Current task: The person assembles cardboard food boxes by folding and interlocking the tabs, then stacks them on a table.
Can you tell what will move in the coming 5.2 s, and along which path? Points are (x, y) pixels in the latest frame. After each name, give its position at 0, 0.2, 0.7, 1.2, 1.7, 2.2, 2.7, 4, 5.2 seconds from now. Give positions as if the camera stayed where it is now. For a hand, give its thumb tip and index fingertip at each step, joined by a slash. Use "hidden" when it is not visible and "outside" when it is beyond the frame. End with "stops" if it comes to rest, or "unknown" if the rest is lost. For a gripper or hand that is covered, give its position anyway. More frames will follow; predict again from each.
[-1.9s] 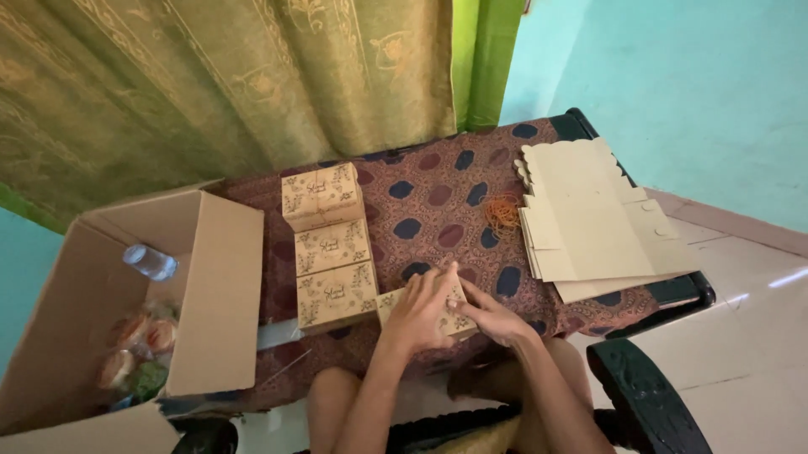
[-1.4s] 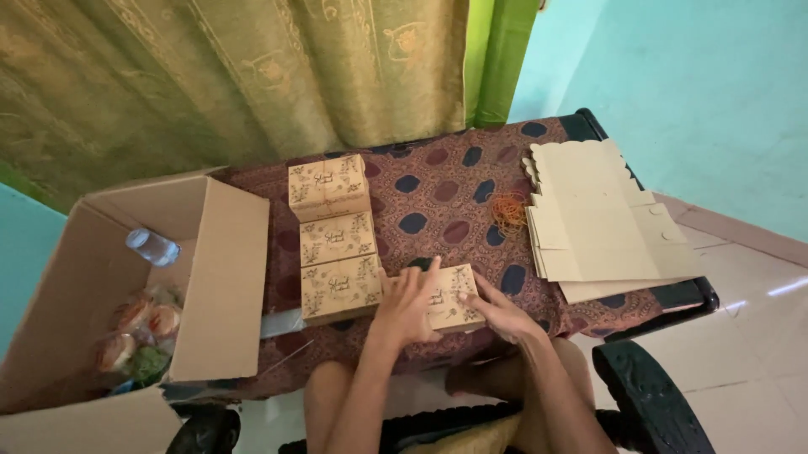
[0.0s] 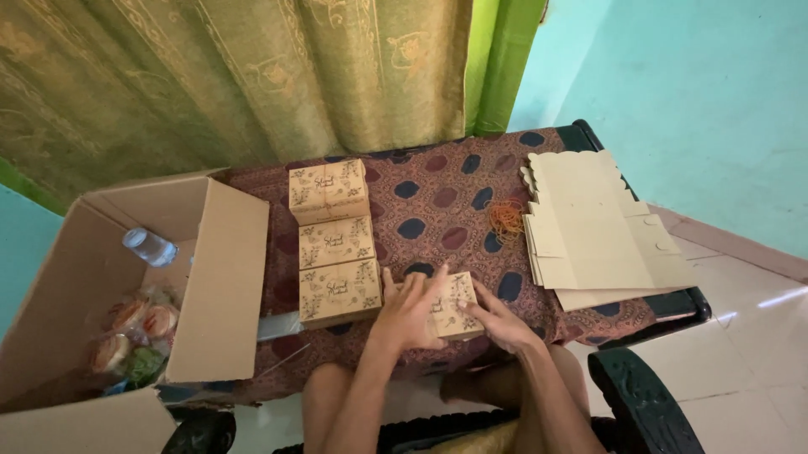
assembled floral-print cardboard food box: (436, 306) (434, 305) (436, 293) (442, 291) (444, 290) (445, 296) (438, 296) (444, 296) (430, 258)
left hand: (438, 348)/(443, 267) (440, 348)/(451, 266) (455, 330)/(450, 278) (454, 334)/(442, 278) (441, 328)/(440, 280) (454, 326)/(434, 282) (448, 292)/(432, 263) (429, 286)/(433, 254) (402, 263)/(387, 228)
right hand: (462, 305)/(466, 280) (458, 303)/(463, 279) (463, 289)/(471, 272) (476, 287)/(481, 275) (470, 286)/(474, 268) (466, 292)/(475, 270) (470, 282)/(474, 273) (467, 284)/(473, 276) (466, 256)/(469, 239)

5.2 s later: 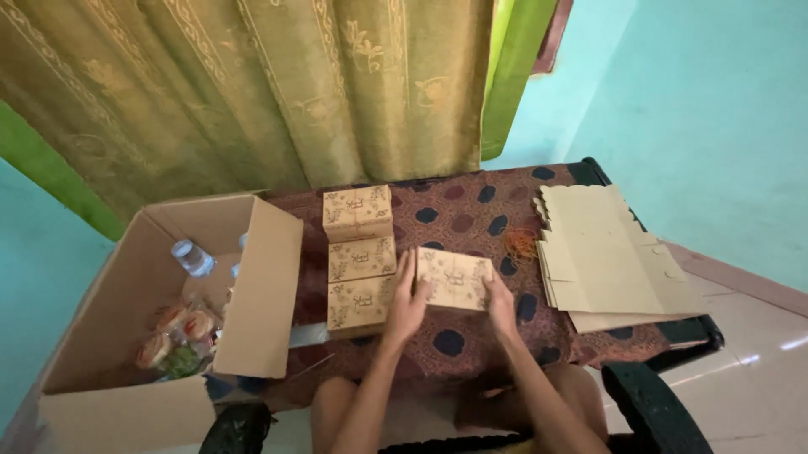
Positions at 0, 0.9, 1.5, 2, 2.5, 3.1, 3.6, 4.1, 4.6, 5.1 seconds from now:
assembled floral-print cardboard food box: (452, 279) (362, 241) stops
left hand: (428, 279)/(415, 248) (336, 241)/(326, 221) (320, 222)/(322, 223) (321, 224)/(323, 224) (322, 234)/(323, 228) (301, 239)/(314, 241) (307, 244)/(324, 243) (321, 245)/(324, 236) (326, 245)/(323, 249) (323, 238)/(321, 243)
right hand: (485, 278)/(488, 263) (379, 232)/(396, 221) (383, 226)/(393, 213) (382, 227)/(388, 217) (383, 226)/(386, 220) (411, 242)/(399, 243) (402, 251)/(399, 251) (451, 241)/(458, 239) (562, 267)/(587, 259) (548, 266)/(574, 261)

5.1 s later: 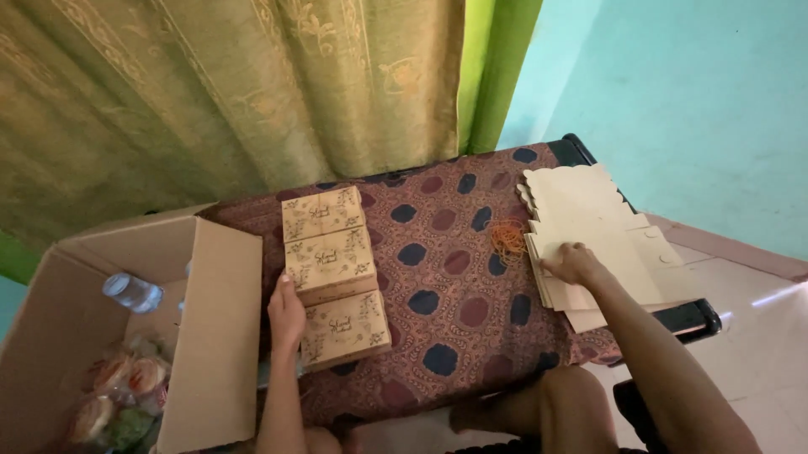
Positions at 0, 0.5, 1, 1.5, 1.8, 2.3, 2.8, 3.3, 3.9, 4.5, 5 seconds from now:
scalloped cardboard box blank: (593, 237) (596, 238) (595, 237) (633, 214) (644, 219) (458, 314) (454, 307) (461, 307) (454, 301) (463, 315) (465, 316)
left hand: (285, 268)/(284, 269) (286, 278)/(291, 264) (286, 272)/(283, 271) (310, 283)/(291, 259) (417, 308)/(411, 275) (424, 332)/(424, 321) (414, 346)/(417, 338) (449, 368)/(451, 337) (456, 359)/(440, 334) (437, 368)/(441, 350) (419, 355)/(419, 336)
right hand: (537, 260)/(562, 250) (543, 256)/(554, 253) (583, 242)/(583, 246) (680, 212)/(679, 213) (611, 189)/(611, 178) (419, 300)/(422, 302) (511, 363)/(495, 322) (507, 367)/(496, 325) (514, 356)/(507, 318) (513, 343)/(516, 346) (511, 323)/(520, 323)

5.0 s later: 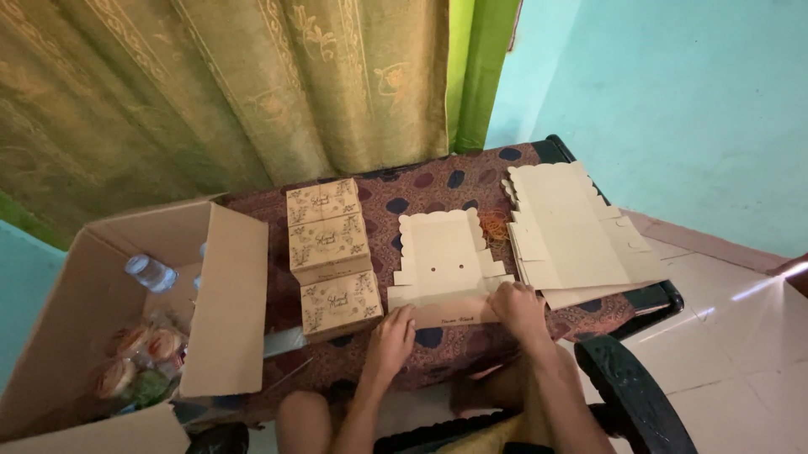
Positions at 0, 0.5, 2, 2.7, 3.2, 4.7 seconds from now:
left hand: (410, 323)/(410, 306) (434, 343)/(430, 312) (455, 364)/(456, 321) (507, 350)/(505, 316) (467, 362)/(447, 319) (416, 351)/(417, 319)
right hand: (494, 297)/(503, 298) (489, 293)/(489, 286) (492, 317)/(494, 320) (516, 308)/(520, 312) (513, 315)/(514, 316) (477, 315)/(468, 299)

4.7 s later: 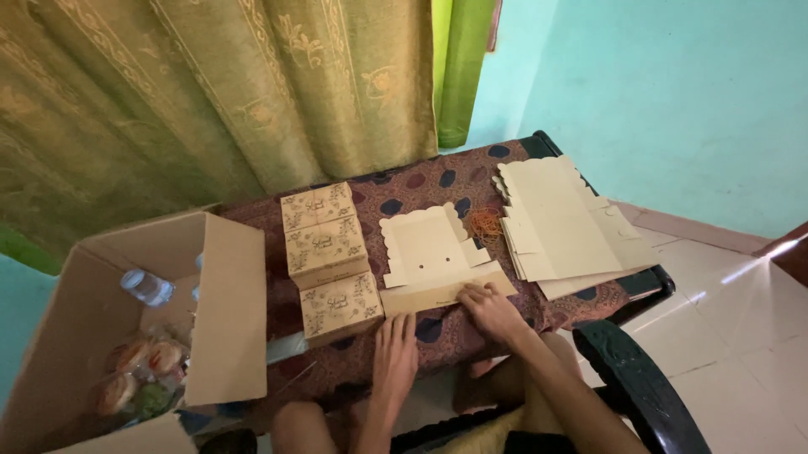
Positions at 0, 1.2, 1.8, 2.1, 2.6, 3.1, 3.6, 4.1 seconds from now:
scalloped cardboard box blank: (436, 262) (438, 295) (439, 293) (441, 292) (441, 290) (444, 292) (444, 293) (441, 286)
left hand: (412, 345)/(411, 314) (404, 330)/(398, 303) (454, 361)/(451, 327) (452, 363)/(449, 327) (449, 360)/(449, 324) (436, 360)/(425, 331) (422, 347)/(408, 336) (421, 295)/(414, 269)
right hand: (470, 307)/(461, 292) (473, 292)/(470, 280) (455, 285)/(450, 271) (454, 320)/(450, 299) (477, 335)/(472, 317) (511, 326)/(509, 323) (496, 311)/(500, 303) (478, 305)/(456, 253)

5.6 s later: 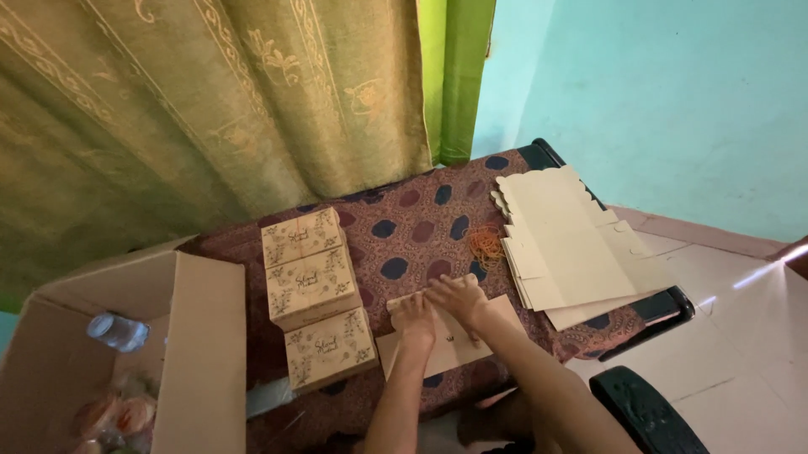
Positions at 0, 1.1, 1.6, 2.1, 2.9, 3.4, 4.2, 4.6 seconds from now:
left hand: (416, 339)/(423, 301) (467, 321)/(451, 284) (440, 316)/(426, 293) (415, 322)/(393, 303) (423, 325)/(397, 304) (445, 343)/(431, 323) (456, 411)/(449, 378) (459, 418)/(450, 381)
right hand: (441, 295)/(423, 296) (469, 323)/(453, 284) (479, 333)/(458, 280) (478, 348)/(453, 282) (430, 293)/(428, 280) (431, 285)/(438, 286) (435, 294)/(433, 290) (448, 339)/(443, 331)

